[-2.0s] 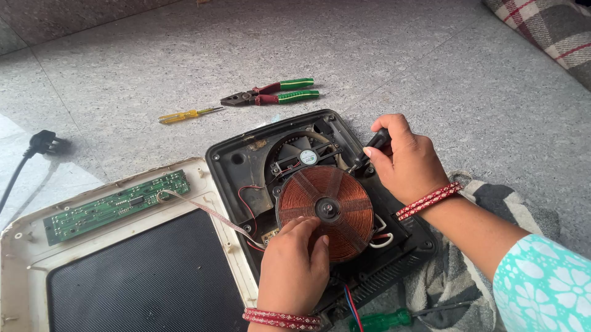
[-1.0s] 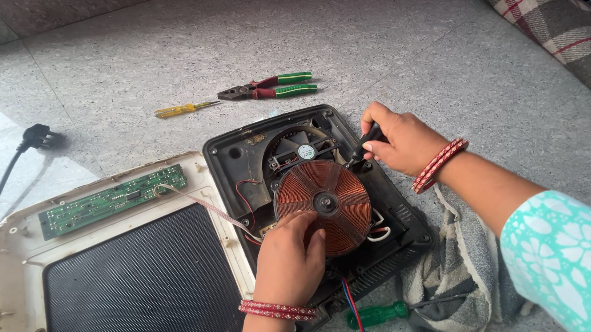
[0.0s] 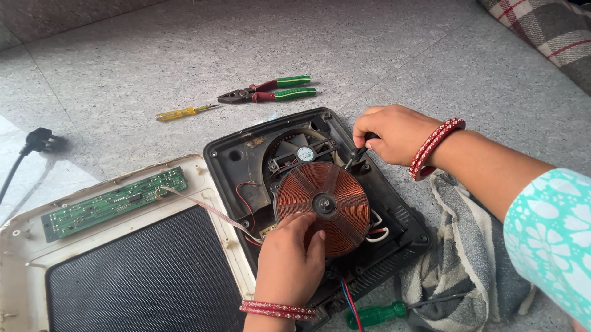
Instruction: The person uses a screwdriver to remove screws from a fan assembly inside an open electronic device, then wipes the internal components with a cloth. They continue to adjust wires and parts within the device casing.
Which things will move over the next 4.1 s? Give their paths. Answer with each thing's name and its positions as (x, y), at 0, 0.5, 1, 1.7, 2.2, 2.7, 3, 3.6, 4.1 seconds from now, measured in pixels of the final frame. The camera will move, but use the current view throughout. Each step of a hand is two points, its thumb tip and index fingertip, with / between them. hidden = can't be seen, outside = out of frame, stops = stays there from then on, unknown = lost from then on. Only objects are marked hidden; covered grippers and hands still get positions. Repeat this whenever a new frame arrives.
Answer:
black screwdriver: (362, 149) (361, 147) (364, 152) (366, 147) (280, 233) (266, 225) stops
left hand: (320, 233)/(315, 219) (321, 233)/(315, 219) (322, 232)/(316, 218) (321, 231)/(314, 218) (261, 196)/(276, 200) (277, 207)/(287, 214) stops
right hand: (370, 147)/(365, 146) (367, 146)/(368, 138) (366, 133)/(386, 130) (383, 140)/(368, 142) (311, 200)/(309, 195) (344, 170)/(358, 174) (341, 169)/(350, 172) (341, 170)/(353, 174) (350, 174)/(350, 173)

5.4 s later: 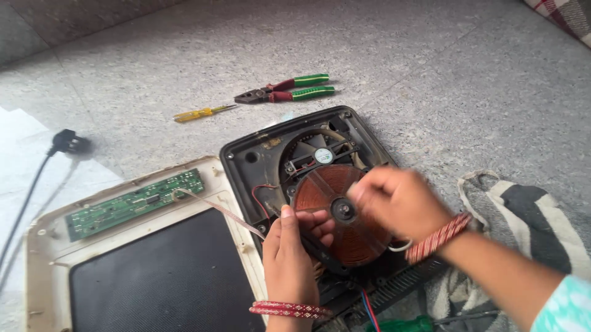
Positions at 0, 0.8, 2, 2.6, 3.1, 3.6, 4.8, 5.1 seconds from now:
black screwdriver: (312, 244) (341, 160) (309, 166) (305, 162) (308, 168) (302, 179) (300, 171) (299, 174)
left hand: (282, 209)/(312, 217) (245, 218)/(265, 213) (256, 216)/(283, 212) (259, 214)/(283, 211) (260, 214)/(283, 213) (259, 216)/(283, 214) (246, 219)/(269, 213) (245, 220)/(268, 214)
right hand: (360, 196)/(361, 196) (347, 156)/(347, 153) (301, 165)/(316, 154) (292, 163)/(328, 161) (314, 170)/(309, 154) (297, 160)/(325, 150) (290, 164)/(304, 138) (299, 166)/(307, 157)

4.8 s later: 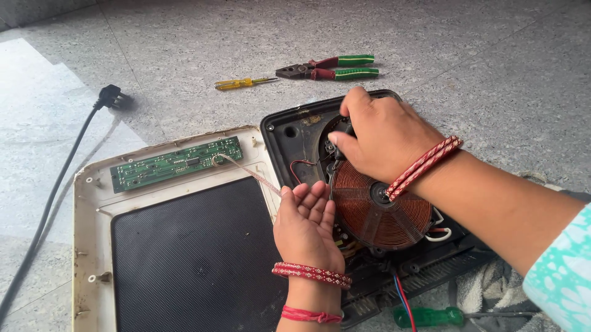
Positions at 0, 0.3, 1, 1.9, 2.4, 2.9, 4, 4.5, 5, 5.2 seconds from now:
black screwdriver: (344, 148) (342, 151) hidden (279, 184) (282, 185) (285, 182) (335, 188) (302, 181) (314, 179) (312, 176)
round copper induction coil: (380, 196) (380, 196) (380, 196) (380, 196) (380, 196) (380, 196) (380, 196) (380, 196) (390, 198) (393, 195)
left hand: (281, 191)/(305, 188) (281, 192)/(303, 189) (278, 189)/(302, 187) (259, 185)/(278, 179) (265, 184)/(283, 177) (266, 182)/(285, 175) (326, 179)/(343, 184) (311, 191)/(323, 201) (320, 189)/(331, 199) (318, 189)/(329, 195)
right hand: (334, 138)/(352, 113) (344, 142)/(352, 133) (352, 141)/(342, 145) (333, 173)/(347, 171) (338, 171)/(343, 168) (337, 167)/(344, 167) (478, 177)/(477, 171) (438, 184)/(442, 182) (420, 183)/(421, 176) (427, 182)/(426, 175)

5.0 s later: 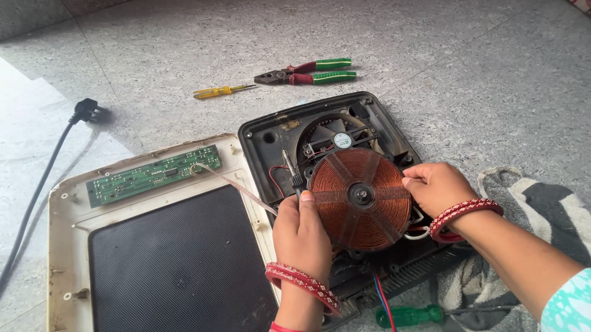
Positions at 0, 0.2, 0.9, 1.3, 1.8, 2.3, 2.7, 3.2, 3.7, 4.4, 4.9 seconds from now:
black screwdriver: (298, 183) (296, 180) (322, 165) (330, 167) (317, 169) (328, 158) (345, 148) (344, 153) (317, 145) (339, 168) (331, 172)
round copper induction coil: (360, 196) (363, 193) (380, 187) (374, 187) (361, 183) (372, 170) (378, 166) (352, 173) (383, 159) (377, 155) (388, 158)
left hand: (304, 192)/(316, 202) (302, 192)/(314, 197) (325, 178)/(347, 176) (326, 173)/(348, 169) (309, 166)/(332, 164) (320, 156)/(342, 149) (339, 149)/(362, 140) (336, 151)/(354, 147) (329, 149)/(340, 156) (363, 166)/(357, 167) (354, 175)/(346, 166)
right hand: (404, 180)/(405, 174) (410, 179)/(410, 173) (420, 169)/(413, 183) (418, 168)/(411, 183) (418, 169)/(412, 176) (425, 157)/(422, 167) (430, 160)/(424, 165) (400, 215)/(408, 164) (424, 192)/(425, 162) (410, 209)/(408, 177) (435, 152)/(435, 151)

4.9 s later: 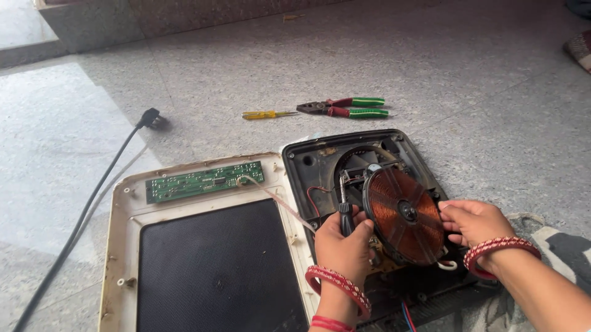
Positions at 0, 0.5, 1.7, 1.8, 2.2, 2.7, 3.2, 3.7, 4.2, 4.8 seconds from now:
black screwdriver: (345, 216) (336, 222) (371, 219) (372, 219) (378, 221) (377, 219) (380, 210) (376, 202) (353, 255) hidden
round copper induction coil: (404, 213) (401, 221) (423, 240) (426, 241) (422, 242) (418, 237) (421, 232) (417, 222) (401, 269) hidden
grey and white striped cloth: (549, 254) (549, 254) (549, 254) (549, 254) (549, 254) (549, 254) (556, 324) (579, 215) (459, 214) (398, 191)
left hand: (367, 221)/(360, 212) (354, 236)/(351, 218) (392, 236)/(384, 230) (392, 240)/(385, 233) (397, 232)/(386, 222) (390, 233)/(375, 202) (398, 219)/(387, 195) (392, 208)/(386, 188) (369, 263)/(367, 239) unknown
right hand: (442, 205)/(441, 203) (439, 211)/(431, 206) (462, 226)/(454, 209) (460, 228)/(453, 212) (444, 228)/(439, 202) (462, 263)/(484, 265) (548, 312)/(548, 299) outside (446, 177)/(433, 169) (390, 217)/(381, 210)

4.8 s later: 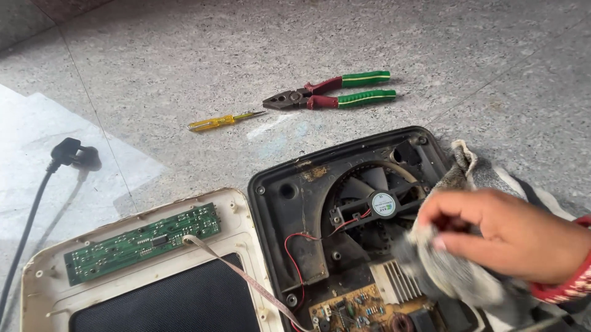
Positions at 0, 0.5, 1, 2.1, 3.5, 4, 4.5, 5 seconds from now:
black screwdriver: hidden hidden outside outside outside (548, 200) (372, 246) (359, 228)
round copper induction coil: hidden hidden (442, 328) (441, 309) outside stops
grey and white striped cloth: (471, 267) (465, 258) (519, 220) outside stops
right hand: (439, 248)/(423, 235) (411, 233)/(403, 229) (531, 193)/(533, 173) outside outside (554, 283)/(517, 217) (423, 256)/(369, 271) (459, 246)/(363, 244)

